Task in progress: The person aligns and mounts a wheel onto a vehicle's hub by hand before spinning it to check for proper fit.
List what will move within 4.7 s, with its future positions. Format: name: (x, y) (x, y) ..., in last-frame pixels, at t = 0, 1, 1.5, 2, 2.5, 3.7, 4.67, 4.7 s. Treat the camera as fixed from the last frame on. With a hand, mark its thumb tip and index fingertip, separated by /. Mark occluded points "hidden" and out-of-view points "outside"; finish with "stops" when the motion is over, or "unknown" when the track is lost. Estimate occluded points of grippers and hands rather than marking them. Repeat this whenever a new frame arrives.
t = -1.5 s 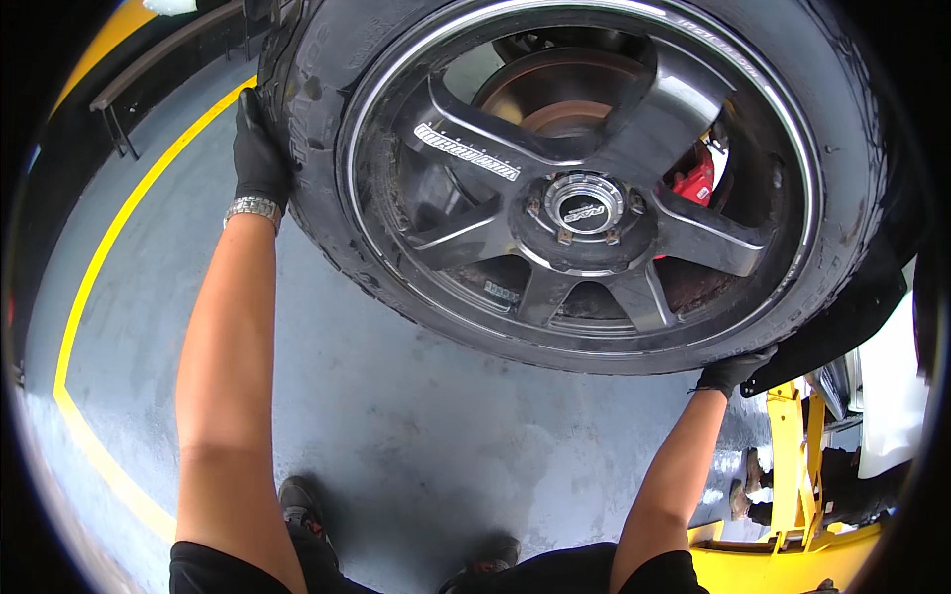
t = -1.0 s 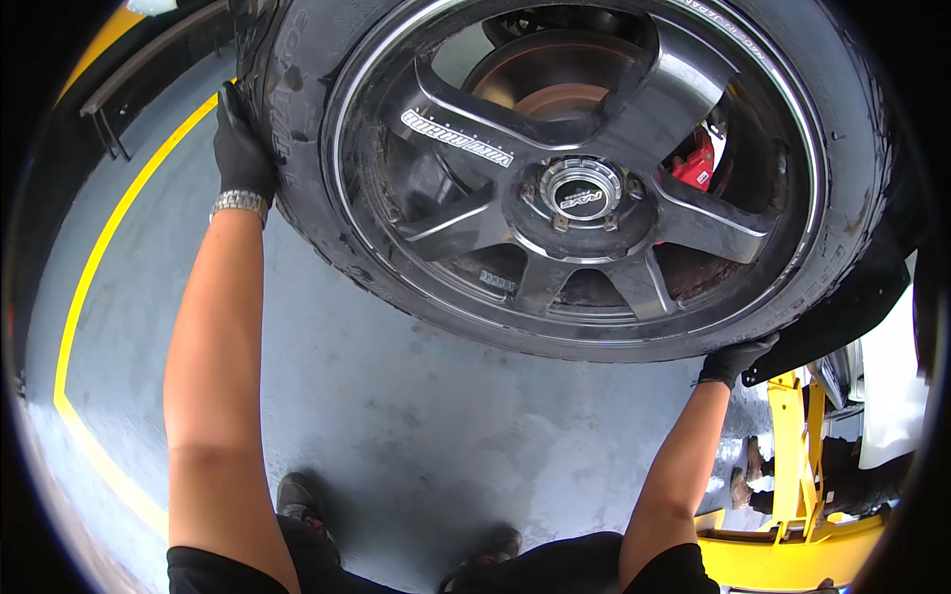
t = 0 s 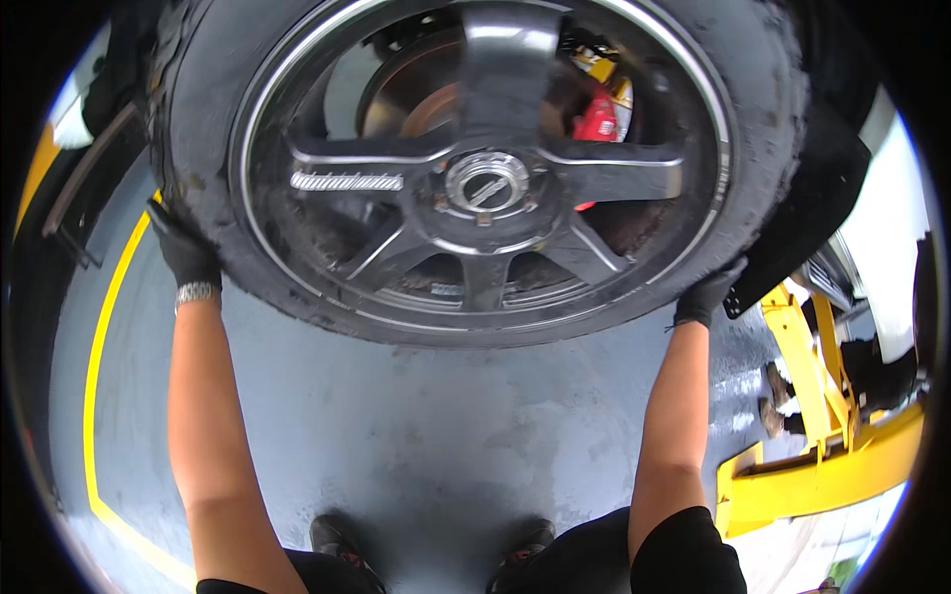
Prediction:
black off-road tire on gray alloy wheel: (483, 171) outside outside outside outside outside outside outside
right hand: (726, 253)/(735, 243) outside (757, 1)/(758, 4) (756, 1)/(754, 4) outside outside outside unknown

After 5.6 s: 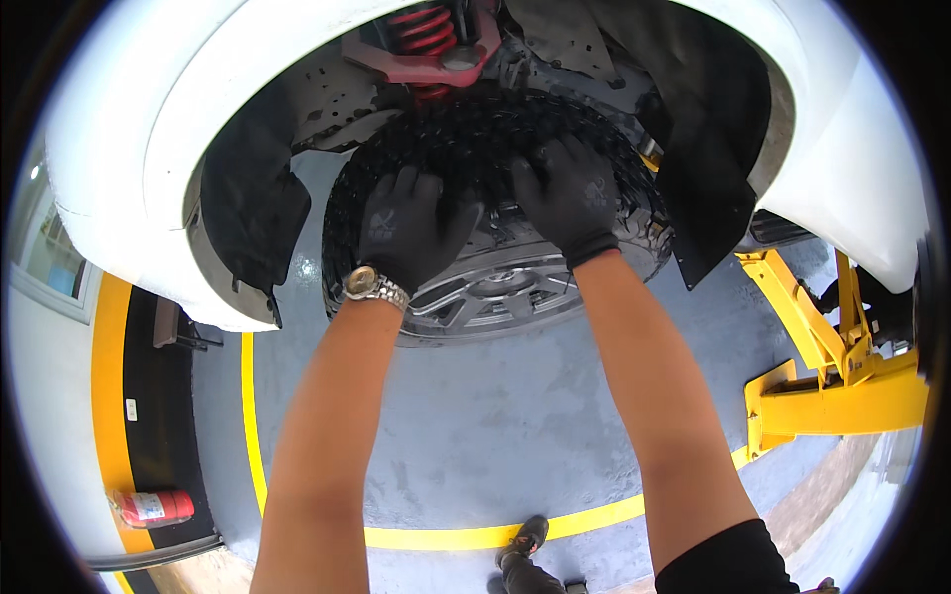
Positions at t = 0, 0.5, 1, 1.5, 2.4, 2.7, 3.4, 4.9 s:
black off-road tire on gray alloy wheel: (495, 223) (489, 212) (485, 209) (497, 216) (496, 217) (488, 218) (473, 209) (478, 212)
right hand: (526, 163)/(546, 160) (529, 170)/(547, 161) (533, 174)/(553, 172) (529, 174)/(551, 169) (517, 191)/(544, 169) (517, 186)/(542, 170) (530, 180)/(537, 152) (527, 178)/(537, 159)

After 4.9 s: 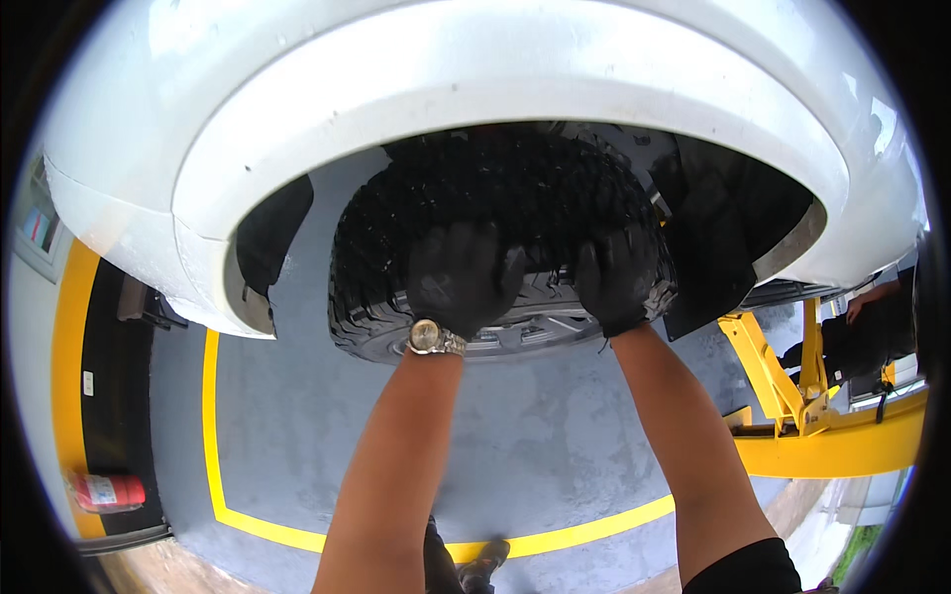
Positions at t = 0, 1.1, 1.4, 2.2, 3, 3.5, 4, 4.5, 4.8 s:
black off-road tire on gray alloy wheel: (505, 249) (503, 257) (508, 254) (512, 261) (506, 269) (507, 269) (483, 267) (460, 274) (462, 270)
left hand: (513, 251)/(489, 228) (508, 249)/(494, 228) (511, 252)/(494, 228) (409, 285)/(386, 243) (549, 457)/(552, 442) (299, 433)/(301, 424) (303, 314)/(315, 295) (560, 287)/(529, 247) (645, 357)/(641, 336)
right hand: (588, 243)/(600, 226) (585, 246)/(599, 233) (582, 246)/(601, 234) (668, 267)/(668, 257) (471, 555)/(472, 553) (545, 337)/(571, 302) (548, 283)/(562, 242) (644, 315)/(651, 300) (589, 464)/(582, 464)

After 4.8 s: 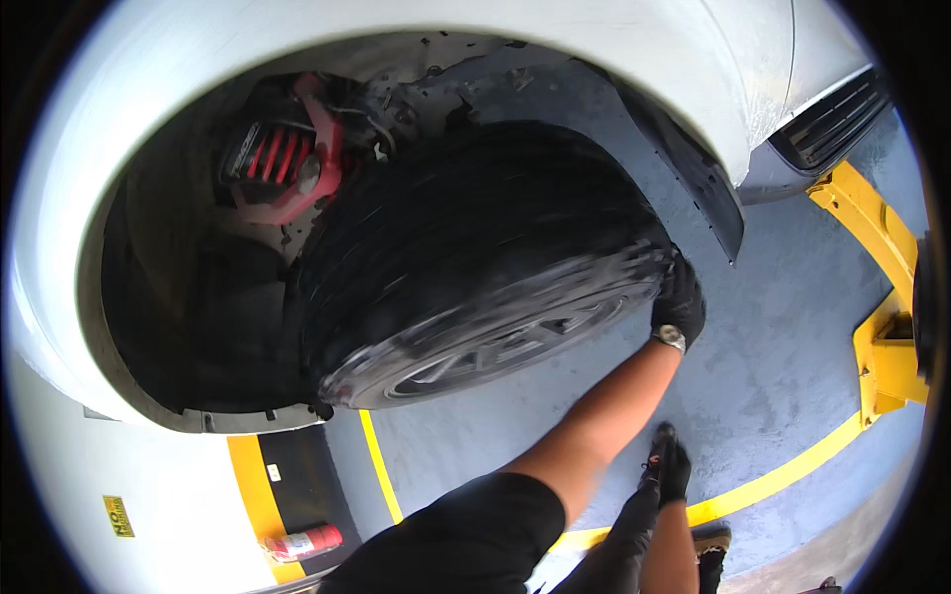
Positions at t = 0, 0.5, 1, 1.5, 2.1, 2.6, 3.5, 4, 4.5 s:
black off-road tire on gray alloy wheel: (483, 275) (488, 268) (488, 268) (488, 268) (488, 254) (479, 270) (494, 288) stops
left hand: (697, 302)/(683, 275) (562, 525)/(556, 516) (546, 480)/(541, 479) (560, 502)/(554, 506) (343, 392)/(355, 375) (514, 286)/(459, 280) (541, 503)/(531, 498) (492, 496)/(503, 481) (376, 510)/(386, 523)
right hand: (674, 443)/(672, 440) (715, 546)/(707, 549) (686, 502)/(681, 503) (675, 498)/(675, 501) (329, 409)/(311, 386) (643, 276)/(664, 235) (697, 481)/(701, 476) (699, 519)/(711, 530) outside

